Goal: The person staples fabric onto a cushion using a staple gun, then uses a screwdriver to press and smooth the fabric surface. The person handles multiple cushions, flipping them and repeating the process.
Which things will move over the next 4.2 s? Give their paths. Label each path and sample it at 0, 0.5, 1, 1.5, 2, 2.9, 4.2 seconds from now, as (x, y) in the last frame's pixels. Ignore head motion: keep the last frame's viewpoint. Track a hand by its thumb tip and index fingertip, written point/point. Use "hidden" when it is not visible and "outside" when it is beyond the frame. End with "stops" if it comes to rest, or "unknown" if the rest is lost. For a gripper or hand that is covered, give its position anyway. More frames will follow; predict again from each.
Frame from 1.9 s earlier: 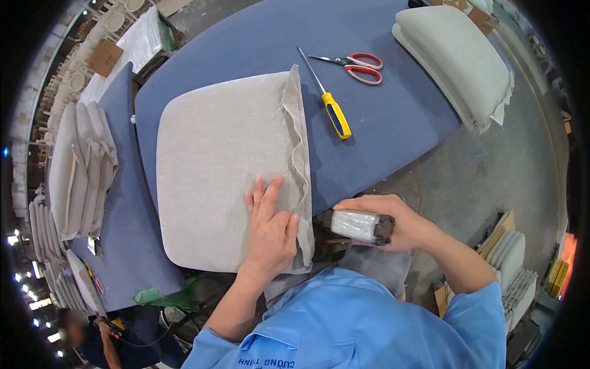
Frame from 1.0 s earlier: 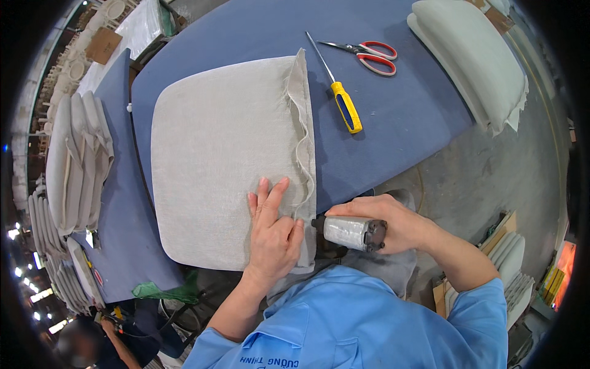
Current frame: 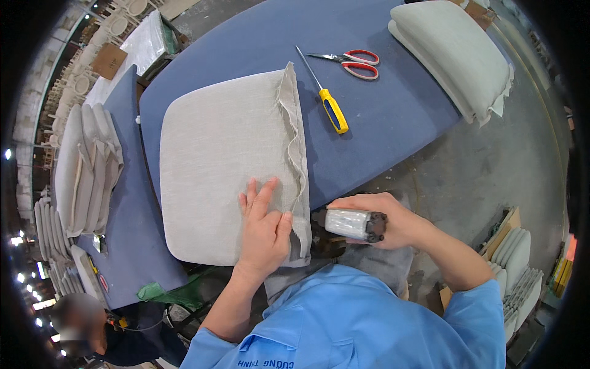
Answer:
light grey fabric seat cushion: (234, 167) (235, 168) (234, 166) (232, 167) (234, 168) (233, 166) (240, 146)
silver pneumatic staple gun: (352, 225) (348, 228) (343, 231) (337, 231) (351, 232) (339, 236) (389, 230)
left hand: (291, 218)/(282, 232) (296, 222)/(286, 234) (294, 219)/(286, 232) (298, 221)/(291, 233) (299, 227)/(286, 239) (297, 222)/(287, 235) (244, 201)/(248, 202)
right hand: (351, 241)/(331, 207) (350, 241)/(329, 210) (347, 243)/(323, 211) (346, 242)/(320, 215) (350, 246)/(330, 214) (346, 247)/(320, 219) (377, 246)/(382, 208)

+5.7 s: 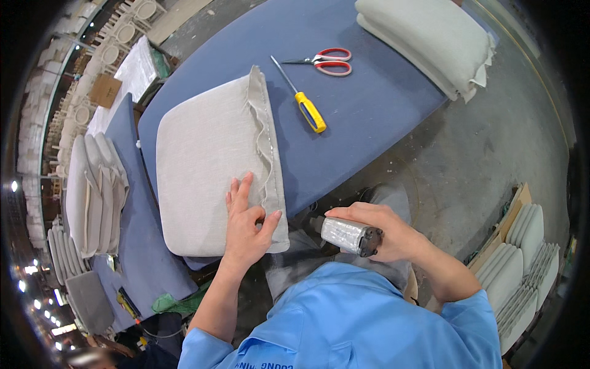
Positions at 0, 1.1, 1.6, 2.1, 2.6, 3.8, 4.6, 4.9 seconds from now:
silver pneumatic staple gun: (348, 236) (318, 226) (313, 227) (311, 233) (336, 231) (309, 230) (317, 232) (315, 234)
left hand: (275, 215)/(260, 227) (274, 219)/(267, 234) (274, 219)/(269, 234) (274, 217)/(267, 230) (277, 222)/(264, 232) (276, 223)/(269, 234) (273, 228)/(265, 242) (274, 228)/(266, 242)
right hand: (349, 252)/(329, 213) (320, 239)/(296, 206) (317, 241)/(292, 210) (321, 244)/(292, 212) (337, 247)/(314, 211) (319, 239)/(290, 216) (319, 250)/(294, 217) (319, 247)/(292, 218)

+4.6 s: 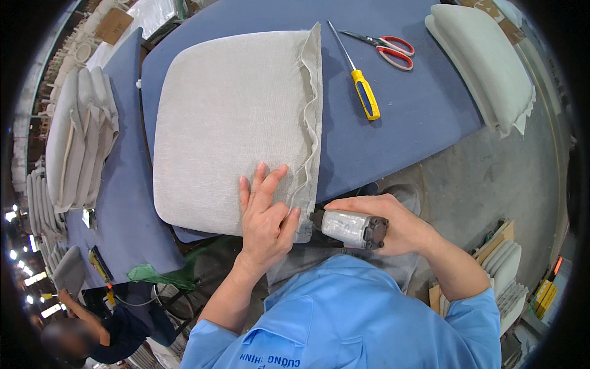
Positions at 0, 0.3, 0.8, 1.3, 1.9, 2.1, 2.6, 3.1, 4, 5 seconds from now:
silver pneumatic staple gun: (351, 229) (348, 231) (350, 228) (351, 236) (350, 240) (350, 240) (341, 236) (350, 239) (338, 241) (419, 88)
left hand: (294, 211)/(283, 226) (295, 212)/(283, 226) (294, 211)/(282, 225) (294, 215)/(280, 228) (296, 214)/(283, 229) (296, 214)/(283, 229) (295, 212)/(284, 227) (291, 218)/(278, 232) (292, 219)/(280, 233) (288, 188)/(278, 194)
right hand: (348, 248)/(329, 207) (347, 244)/(325, 208) (350, 246)/(329, 208) (352, 250)/(329, 214) (350, 252)/(325, 214) (349, 252)/(325, 214) (343, 253)/(320, 216) (351, 253)/(331, 219) (341, 254)/(319, 221) (412, 67)/(426, 75)

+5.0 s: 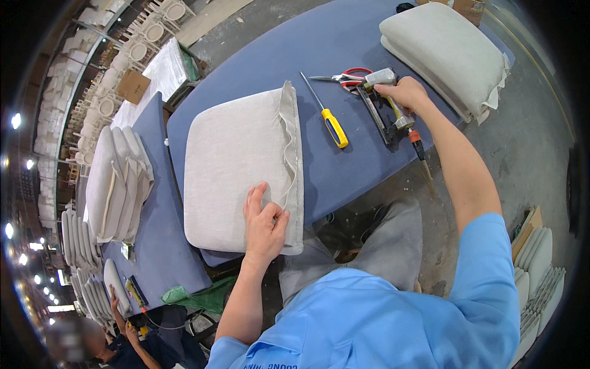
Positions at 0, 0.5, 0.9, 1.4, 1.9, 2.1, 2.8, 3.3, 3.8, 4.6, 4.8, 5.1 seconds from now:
light grey fabric seat cushion: (243, 171) (245, 170) (240, 177) (239, 179) stops
yellow-handled screwdriver: (327, 115) (332, 110) (388, 221) (374, 239) (372, 239) (372, 234) (374, 231) (375, 232) (377, 223) (370, 230) (368, 246) (366, 246)
right hand: (375, 90)/(394, 92) (334, 125)/(343, 113) (392, 236)/(394, 219) (386, 252)/(385, 234) (387, 247)/(383, 235) (389, 242)/(384, 229) (390, 240)/(386, 228) (396, 241)/(389, 228) (398, 231)/(390, 216) (380, 229)/(380, 231) (377, 244)/(377, 253) (374, 246)/(371, 250)

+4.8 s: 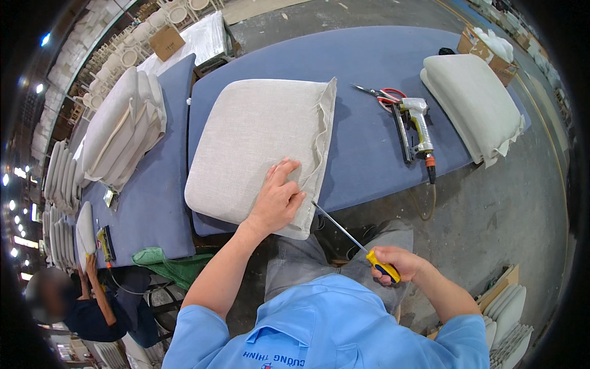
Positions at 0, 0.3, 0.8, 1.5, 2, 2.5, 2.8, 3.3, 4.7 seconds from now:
silver pneumatic staple gun: (414, 126) (414, 126) (414, 126) (414, 126) (416, 129) (425, 127) (393, 190) (342, 214) (355, 203)
yellow-handled screwdriver: (367, 252) (364, 251) (370, 268) (386, 233) (361, 109) stops
left hand: (302, 194)/(292, 196) (301, 195)/(292, 197) (300, 195)/(289, 196) (300, 195)/(292, 197) (294, 188)/(292, 189) (307, 196)/(296, 201) (311, 201)/(297, 206) (312, 201)/(301, 206) (307, 195)/(300, 202)
right hand: (374, 252)/(371, 261) (371, 253)/(367, 257) (380, 269)/(366, 283) (380, 245)/(386, 235) (410, 115)/(423, 116) (420, 128)/(425, 122) (383, 205)/(386, 173) (340, 233)/(328, 198) (352, 222)/(344, 190)

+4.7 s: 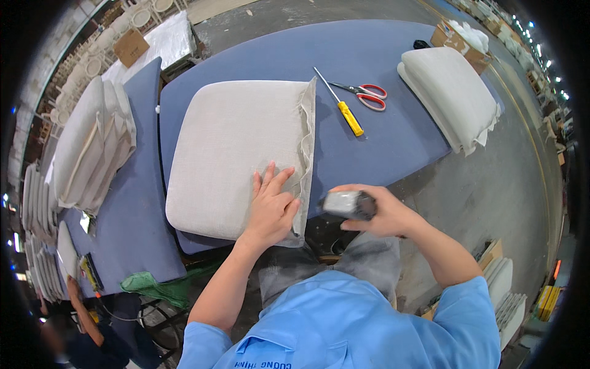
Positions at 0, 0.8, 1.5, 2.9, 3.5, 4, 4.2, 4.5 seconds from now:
light grey fabric seat cushion: (242, 160) (253, 151) (249, 152) (179, 151) (184, 144) (186, 161) (229, 137) (212, 147)
silver pneumatic staple gun: (348, 206) (406, 125) (413, 118) stops
left hand: (295, 202)/(288, 208) (293, 189)/(284, 182) (291, 172)/(281, 175) (142, 247)/(114, 237) (129, 249)/(116, 234) (110, 291)/(114, 255) (146, 274)/(123, 238) (196, 248)/(148, 221)
right hand: (345, 225)/(335, 194) (403, 101)/(401, 112) (347, 194)/(344, 195) outside/(265, 12) (280, 7)/(271, 13) outside outside (334, 87)/(351, 87)

